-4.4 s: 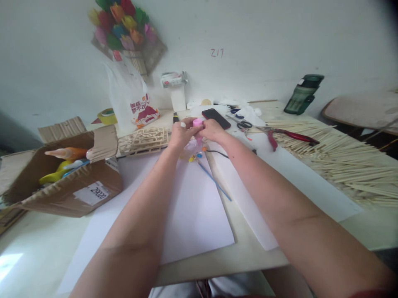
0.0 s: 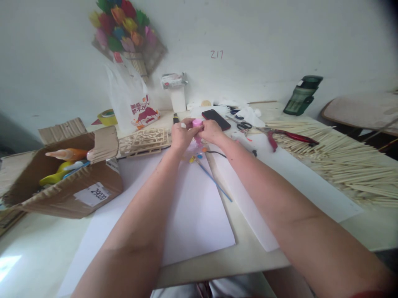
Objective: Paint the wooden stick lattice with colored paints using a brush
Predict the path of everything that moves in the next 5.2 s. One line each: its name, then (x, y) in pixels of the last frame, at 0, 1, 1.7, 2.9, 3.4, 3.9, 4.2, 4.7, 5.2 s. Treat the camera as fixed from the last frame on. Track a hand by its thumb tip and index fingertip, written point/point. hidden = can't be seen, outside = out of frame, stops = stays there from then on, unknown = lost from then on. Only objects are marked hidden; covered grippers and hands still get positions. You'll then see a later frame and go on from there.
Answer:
pink paint bottle: (197, 124) (197, 124) (197, 124) (198, 122) (199, 123) (199, 126) (198, 128) (193, 131) (195, 126)

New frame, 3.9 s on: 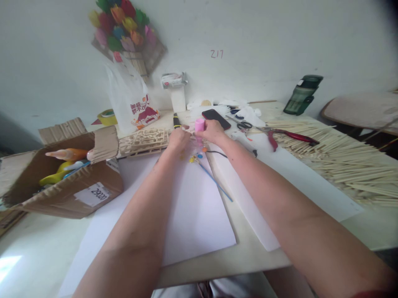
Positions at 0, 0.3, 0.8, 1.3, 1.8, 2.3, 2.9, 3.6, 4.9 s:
pink paint bottle: (200, 126) (198, 127) (193, 131) (195, 126) (197, 125) (199, 124) (198, 125) stops

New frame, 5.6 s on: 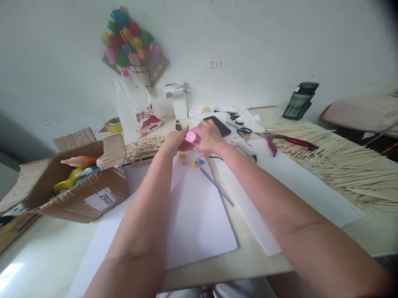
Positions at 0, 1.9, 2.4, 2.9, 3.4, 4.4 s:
pink paint bottle: (192, 137) (179, 135) (180, 135) (182, 135) (185, 138) (190, 142)
pink nozzle cap: hidden hidden hidden hidden (213, 132) (204, 131)
left hand: (191, 128)/(193, 137) (188, 140)/(183, 136) (187, 140)/(182, 135) (189, 142)/(183, 138) (189, 145)/(186, 138) (192, 149)/(191, 140)
right hand: (193, 142)/(191, 137) (207, 137)/(204, 137) (222, 150)/(219, 144) (222, 150)/(221, 149) (210, 134)/(207, 133) (201, 134)/(198, 133)

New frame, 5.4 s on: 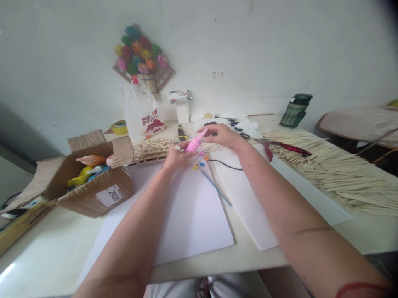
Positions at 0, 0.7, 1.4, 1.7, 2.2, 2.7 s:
pink paint bottle: (193, 145) (194, 144) (194, 143) (194, 140) (190, 139) (174, 147)
pink nozzle cap: (203, 134) (203, 132) (200, 129) (200, 128) (197, 127) (178, 134)
left hand: (197, 152)/(196, 145) (198, 150)/(194, 143) (199, 150)/(195, 144) (197, 147)/(193, 141) (196, 145)/(191, 140) (184, 152)/(178, 147)
right hand: (202, 139)/(198, 134) (196, 135)/(201, 136) (196, 133)/(198, 133) (196, 130)/(198, 131) (194, 131)/(194, 131) (176, 139)/(175, 138)

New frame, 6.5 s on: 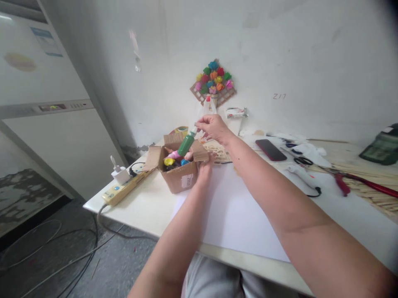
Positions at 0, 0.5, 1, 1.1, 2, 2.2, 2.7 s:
green paint bottle: (187, 144) (235, 147) (250, 152) stops
left hand: (213, 154)/(213, 153) (239, 158)/(228, 146) (256, 157)/(249, 155) (254, 157)/(247, 154) unknown
right hand: (194, 124)/(195, 128) (242, 129)/(243, 133) (258, 139)/(257, 145) (253, 143)/(255, 149) (251, 143)/(254, 150) (252, 143)/(253, 148) (254, 144)/(253, 147)

